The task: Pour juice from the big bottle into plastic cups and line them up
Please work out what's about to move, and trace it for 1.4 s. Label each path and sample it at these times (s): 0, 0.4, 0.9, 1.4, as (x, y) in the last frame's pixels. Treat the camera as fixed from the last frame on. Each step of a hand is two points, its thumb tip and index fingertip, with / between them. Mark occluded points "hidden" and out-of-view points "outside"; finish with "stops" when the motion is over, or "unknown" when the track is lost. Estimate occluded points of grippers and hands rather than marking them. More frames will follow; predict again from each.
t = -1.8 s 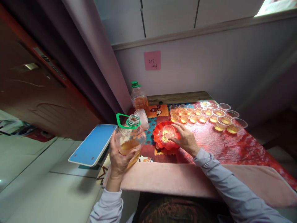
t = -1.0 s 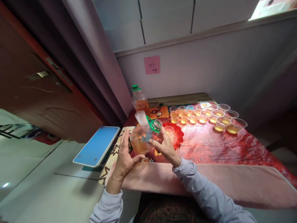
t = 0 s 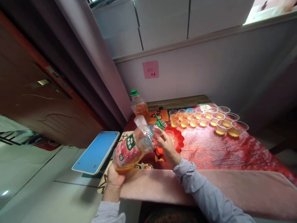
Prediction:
big juice bottle with pink label and green handle: (135, 147) (131, 153) (131, 151) (134, 148)
left hand: (118, 154)/(123, 148) (100, 158)/(113, 153) (106, 155)/(110, 152) (110, 151)/(113, 148)
right hand: (154, 137)/(153, 130) (155, 141)/(150, 136) (157, 142)/(152, 138) (158, 139)/(153, 137)

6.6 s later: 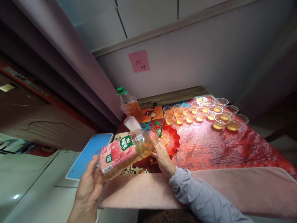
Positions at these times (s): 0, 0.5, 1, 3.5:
left hand: (102, 155)/(104, 151) (102, 157)/(105, 148) (102, 157)/(105, 148) (106, 160)/(111, 153)

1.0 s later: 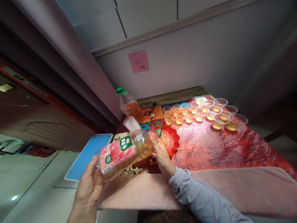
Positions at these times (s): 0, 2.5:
left hand: (101, 158)/(104, 149) (106, 160)/(111, 154)

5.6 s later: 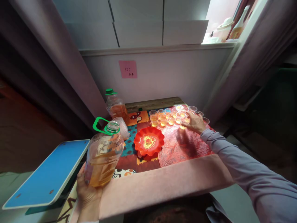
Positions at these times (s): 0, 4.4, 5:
big juice bottle with pink label and green handle: hidden (111, 154) (117, 155)
right hand: (181, 122)/(184, 113) (133, 147)/(136, 133) (137, 142)/(138, 139)

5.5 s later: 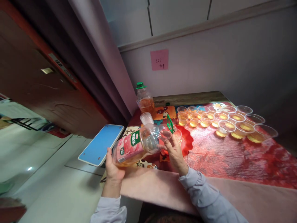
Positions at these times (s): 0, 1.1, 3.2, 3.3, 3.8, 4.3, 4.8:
left hand: (110, 147)/(121, 142) (112, 146)/(115, 144) (115, 144)/(115, 142) (115, 143)/(115, 141) (116, 143)/(119, 138) stops

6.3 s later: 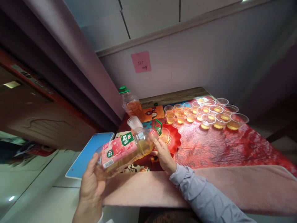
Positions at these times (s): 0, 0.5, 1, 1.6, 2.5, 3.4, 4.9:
big juice bottle with pink label and green handle: (127, 148) (127, 149) (127, 148) (127, 148) (129, 151) (120, 155) (120, 155)
clear plastic cup: (165, 135) (165, 135) (165, 135) (165, 135) (165, 135) (165, 135) (177, 122)
left hand: (100, 154)/(106, 148) (99, 154)/(105, 148) (100, 153)/(105, 148) (100, 153)/(105, 148) (106, 161)/(113, 153) (103, 165)/(111, 158) (103, 165)/(112, 156)

